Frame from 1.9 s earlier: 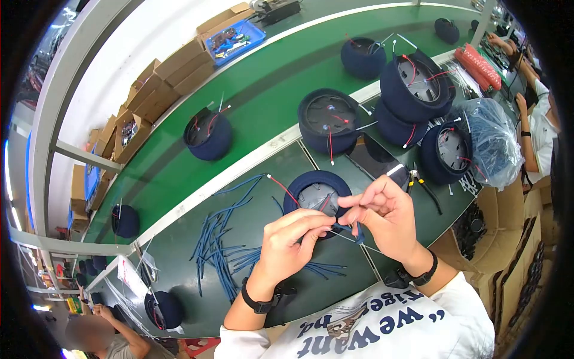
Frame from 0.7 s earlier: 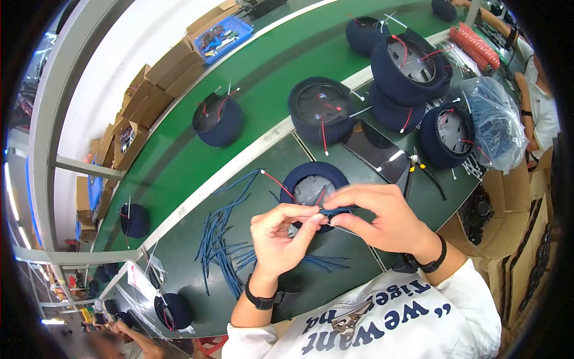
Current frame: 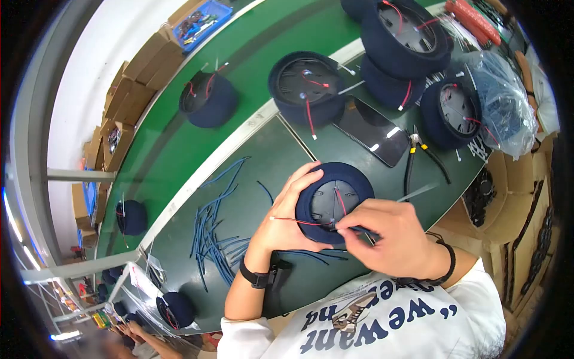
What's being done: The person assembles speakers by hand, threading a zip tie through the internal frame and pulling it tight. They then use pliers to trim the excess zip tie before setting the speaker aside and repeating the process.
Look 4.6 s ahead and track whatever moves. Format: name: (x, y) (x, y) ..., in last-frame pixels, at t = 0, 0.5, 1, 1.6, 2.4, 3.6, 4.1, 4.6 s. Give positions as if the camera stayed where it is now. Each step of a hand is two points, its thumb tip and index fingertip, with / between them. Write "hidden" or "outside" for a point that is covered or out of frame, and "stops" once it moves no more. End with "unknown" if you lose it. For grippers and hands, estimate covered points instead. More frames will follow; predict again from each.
navy fabric-covered speaker: (334, 203) (321, 192) (311, 187) (286, 186) (223, 107) stops
navy fabric-covered speaker: (208, 99) (208, 99) (208, 99) (208, 99) (208, 99) (321, 199) (324, 204) (316, 209)
short blue cord: (361, 231) hidden hidden (315, 214) (222, 87) stops
left hand: (328, 247)/(325, 173) (326, 226)/(314, 193) (325, 227)/(310, 185) (305, 223)/(286, 188) (187, 172)/(155, 157) (301, 193)/(277, 165) (288, 180)/(290, 180) (354, 242)/(355, 233)
right hand: (348, 234)/(346, 228) (345, 233)/(343, 225) (340, 228)/(337, 219) (327, 227)/(319, 212) (327, 210)/(322, 199) (335, 180)/(349, 173) (336, 186)/(347, 182) (370, 222)/(360, 216)

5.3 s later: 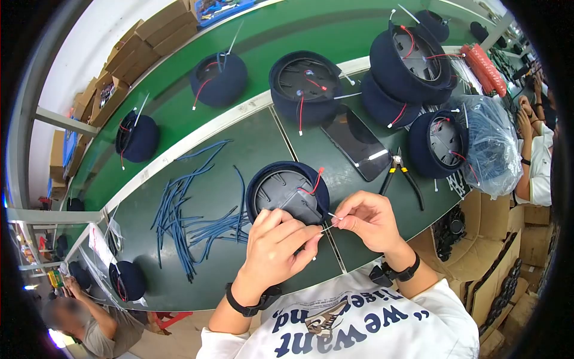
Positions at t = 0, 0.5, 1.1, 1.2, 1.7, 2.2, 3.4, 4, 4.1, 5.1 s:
navy fabric-covered speaker: (287, 197) (287, 197) (286, 198) (283, 198) (281, 204) (281, 196) (280, 192) (278, 192) (277, 192) (273, 194)
left hand: (313, 237)/(318, 231) (313, 236)/(318, 230) (315, 239)/(322, 229) (313, 241)/(322, 231) (297, 249)/(251, 178) (290, 227)/(270, 181) (256, 178)/(258, 156) (270, 198)/(266, 198) (265, 199)/(259, 186) (287, 231)/(293, 223)
right hand: (340, 222)/(339, 216) (339, 224)/(339, 217) (323, 238)/(325, 230) (324, 238)/(327, 230) (333, 210)/(322, 169) (309, 230)/(300, 177) (292, 166)/(305, 158) (306, 207)/(301, 159) (305, 202)/(302, 158) (321, 236)/(332, 232)

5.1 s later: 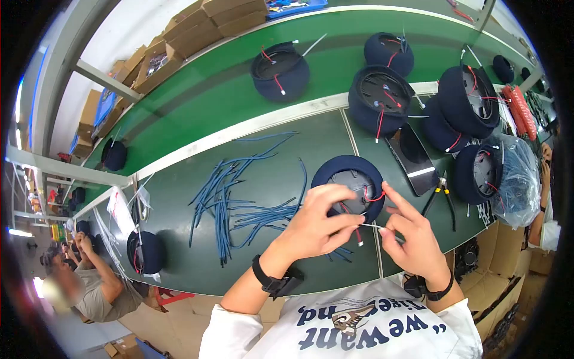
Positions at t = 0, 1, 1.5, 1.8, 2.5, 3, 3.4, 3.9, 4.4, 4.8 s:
navy fabric-covered speaker: (348, 190) (347, 190) (347, 190) (347, 190) (347, 190) (347, 190) (347, 190) (355, 204) (347, 192) (341, 190)
short blue cord: (304, 181) (371, 226) (366, 213) (387, 212) (378, 221) (376, 212) (388, 213) (381, 238) (377, 221) (380, 214)
left hand: (350, 228)/(361, 221) (335, 234)/(352, 226) (360, 235)/(363, 208) (351, 222)/(356, 216) (355, 233)/(356, 234) (340, 218)/(357, 178) (340, 246)/(350, 174) (345, 241)/(351, 202) (351, 223)/(348, 204) (350, 219)/(346, 202)
right hand: (381, 236)/(390, 234) (442, 190)/(405, 182) (401, 202)/(397, 187) (459, 192)/(458, 168) (440, 194)/(440, 180) (367, 214)/(367, 206) (365, 215)/(365, 206) (366, 234)/(368, 228) (361, 224)/(364, 220) (366, 220)/(369, 210)

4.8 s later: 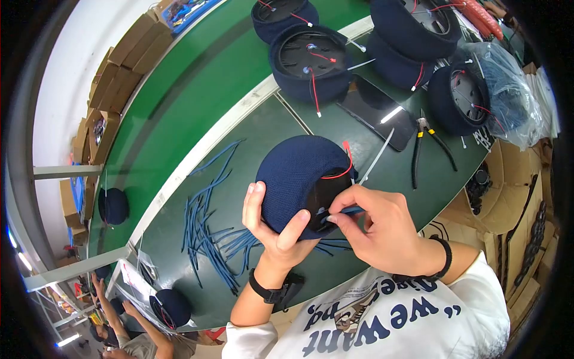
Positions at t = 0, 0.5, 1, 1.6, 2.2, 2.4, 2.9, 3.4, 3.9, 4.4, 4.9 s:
navy fabric-covered speaker: (304, 187) (298, 186) (183, 112) (200, 86) stops
navy fabric-covered speaker: (283, 16) (283, 16) (299, 3) (224, 88) (319, 204) (315, 201) (318, 198) stops
short blue cord: (350, 210) (339, 212) (161, 102) (233, 5) stops
left hand: (328, 212)/(303, 213) (320, 210)/(298, 216) (198, 111)/(151, 119) (193, 107)/(185, 145) (296, 176)/(279, 184) (290, 172)/(276, 178) (377, 250)/(377, 230) (350, 232)/(350, 229) (341, 243)/(341, 241) (344, 246)/(343, 244) (348, 234)/(348, 231)
right hand: (340, 217)/(337, 206) (326, 220)/(329, 207) (316, 6)/(310, 0) (235, 138)/(229, 113) (323, 179)/(331, 159) (327, 177)/(339, 170) (385, 215)/(374, 195) (383, 205)/(375, 199) (375, 216)/(370, 208) (372, 215)/(366, 208) (369, 223)/(364, 216)

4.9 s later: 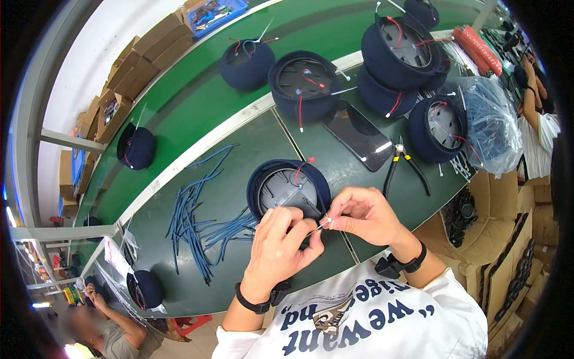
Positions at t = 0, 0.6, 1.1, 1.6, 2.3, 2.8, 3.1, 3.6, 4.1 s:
navy fabric-covered speaker: (289, 195) (289, 201) (290, 198) (288, 198) (283, 180) (289, 183) (291, 178) stops
left hand: (314, 234)/(312, 228) (311, 245)/(299, 246) (308, 236)/(270, 165) (302, 243)/(253, 168) (307, 222)/(310, 209) (296, 226)/(248, 177) (305, 219)/(258, 153) (309, 217)/(309, 204) (299, 217)/(298, 204)
right hand: (332, 225)/(328, 218) (356, 210)/(358, 213) (320, 233)/(280, 160) (322, 236)/(301, 153) (327, 229)/(333, 224) (325, 213)/(309, 141) (311, 220)/(302, 138) (326, 222)/(334, 220) (367, 178)/(360, 196)

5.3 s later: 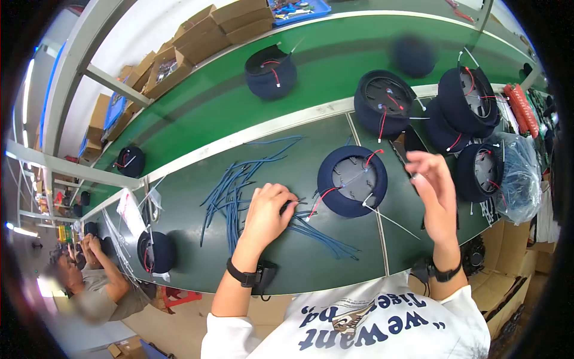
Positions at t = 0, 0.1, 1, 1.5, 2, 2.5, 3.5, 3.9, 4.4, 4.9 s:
navy fabric-covered speaker: (352, 180) (352, 180) (352, 180) (352, 180) (352, 180) (352, 180) (357, 191) (356, 189) (351, 183) (340, 174)
short blue cord: (293, 203) (292, 199) (386, 205) (390, 213) (381, 199) (376, 195) (385, 221) (383, 214) (386, 201) (372, 188)
left hand: (294, 207)/(293, 201) (287, 201)/(286, 196) (354, 234)/(349, 211) (359, 217)/(372, 209) (371, 203)/(369, 191) (369, 192)/(372, 183) (350, 218)/(363, 188) (344, 208)/(364, 195) (349, 209)/(357, 189) (346, 202)/(346, 178)
right hand: (415, 180)/(417, 170) (416, 216)/(412, 214) (409, 193)/(382, 198) (429, 193)/(424, 177) (379, 203)/(377, 194) (378, 198)/(381, 187) (380, 218)/(377, 213) (372, 213)/(374, 210) (374, 200)/(377, 194) (375, 204)/(377, 191)

